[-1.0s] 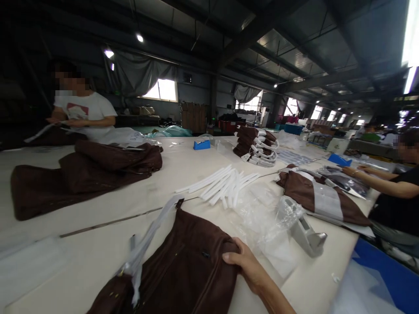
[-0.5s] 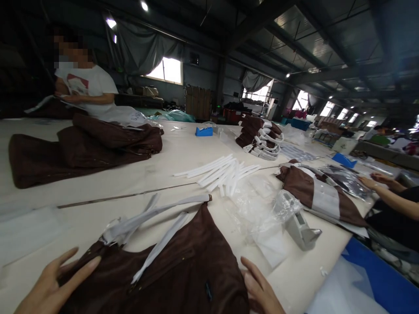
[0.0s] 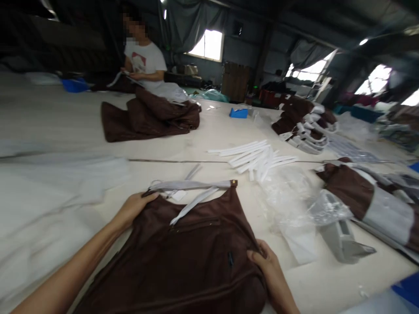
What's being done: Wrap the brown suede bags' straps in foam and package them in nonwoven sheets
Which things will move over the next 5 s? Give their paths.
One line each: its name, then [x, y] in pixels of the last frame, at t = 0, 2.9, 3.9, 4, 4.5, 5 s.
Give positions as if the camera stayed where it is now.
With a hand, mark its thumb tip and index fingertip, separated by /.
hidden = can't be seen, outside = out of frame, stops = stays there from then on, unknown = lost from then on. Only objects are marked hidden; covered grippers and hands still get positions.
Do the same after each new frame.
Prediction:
brown suede shoulder bag: [180, 266] [161, 278] [166, 267] [167, 262] [168, 249] [165, 242]
right hand: [247, 254]/[246, 246] [224, 295]/[212, 268] [212, 200]/[208, 202] [210, 205]/[206, 206] [211, 182]/[211, 183] [201, 177]/[203, 173]

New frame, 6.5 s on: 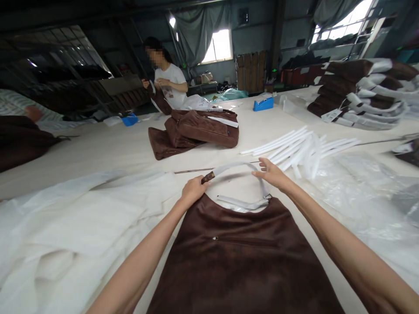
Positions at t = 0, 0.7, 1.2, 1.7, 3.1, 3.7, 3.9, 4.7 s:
brown suede shoulder bag: [239, 266] [237, 259] [239, 253] [226, 254] [231, 259] [233, 272] [226, 263] [194, 278]
left hand: [213, 185]/[206, 185] [216, 175]/[215, 171] [245, 166]/[248, 166] [227, 174]/[229, 173] [249, 205]/[246, 205] [241, 208]/[240, 207] [236, 202]/[233, 200] [272, 216]/[266, 209]
right hand: [253, 171]/[254, 162] [277, 197]/[275, 199] [263, 189]/[263, 190] [262, 190]/[269, 191] [302, 238]/[299, 232] [313, 277]/[306, 257] [296, 258]/[289, 247] unknown

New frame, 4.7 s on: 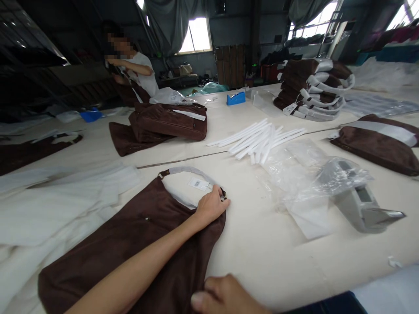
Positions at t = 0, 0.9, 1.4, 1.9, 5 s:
brown suede shoulder bag: [137, 257] [147, 243] [171, 225] [162, 232] [171, 207]
clear plastic bag: [308, 172] [308, 172] [308, 172] [308, 172] [299, 179]
left hand: [225, 200]/[221, 194] [230, 213]/[230, 214] [239, 218]/[246, 208] [239, 220]/[246, 204] [237, 206]/[243, 203]

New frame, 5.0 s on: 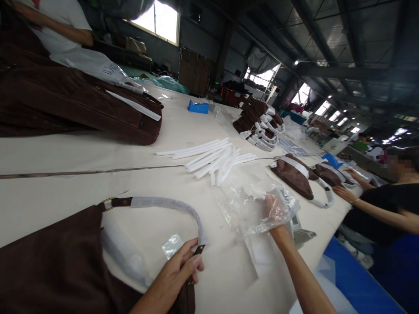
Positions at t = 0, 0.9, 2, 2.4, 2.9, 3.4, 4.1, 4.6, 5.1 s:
brown suede shoulder bag: [56, 283] [109, 262] [107, 286] outside [144, 282] [108, 278] outside outside outside
clear plastic bag: [257, 208] [268, 206] stops
small white foam sheet: hidden [254, 235] outside stops
small white foam sheet: hidden hidden [271, 243] [271, 243] [271, 243] [271, 243] [271, 243] [287, 254] [302, 286]
left hand: [197, 253]/[201, 241] [210, 256]/[200, 241] [209, 258]/[200, 240] [219, 262]/[207, 245] [216, 261]/[201, 242] [210, 258]/[200, 242] [209, 258]/[208, 261] [210, 260]/[209, 259] [211, 261]/[207, 251]
right hand: [264, 205]/[259, 195] [299, 270]/[285, 252] [323, 310]/outside outside [318, 294]/[310, 290] [281, 247]/[271, 243] [300, 259]/[297, 246] [289, 262]/[299, 249] [296, 260]/[283, 254]

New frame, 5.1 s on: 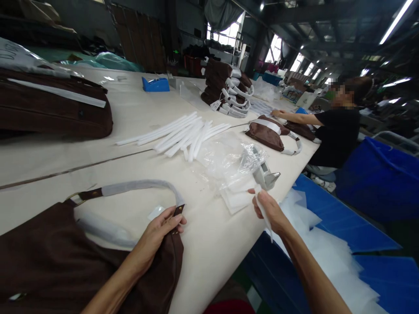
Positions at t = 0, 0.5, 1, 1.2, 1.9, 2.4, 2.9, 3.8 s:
brown suede shoulder bag: [56, 279] outside outside outside outside outside outside outside
small white foam sheet: [263, 209] [194, 235] [203, 226] [212, 211] [168, 221] [168, 219] [168, 219] [161, 221]
left hand: [184, 213]/[185, 210] [182, 220]/[183, 211] [182, 223]/[183, 211] [177, 222]/[179, 220] [166, 227]/[164, 242] [173, 226]/[168, 219] [179, 220]/[171, 219] [141, 226]/[148, 226]
right hand: [255, 193]/[249, 194] [175, 228]/[182, 222] [213, 223]/[209, 220] [222, 210]/[224, 206] [175, 221]/[175, 223] [181, 218]/[178, 213] [186, 218]/[183, 214] [173, 223]/[172, 231]

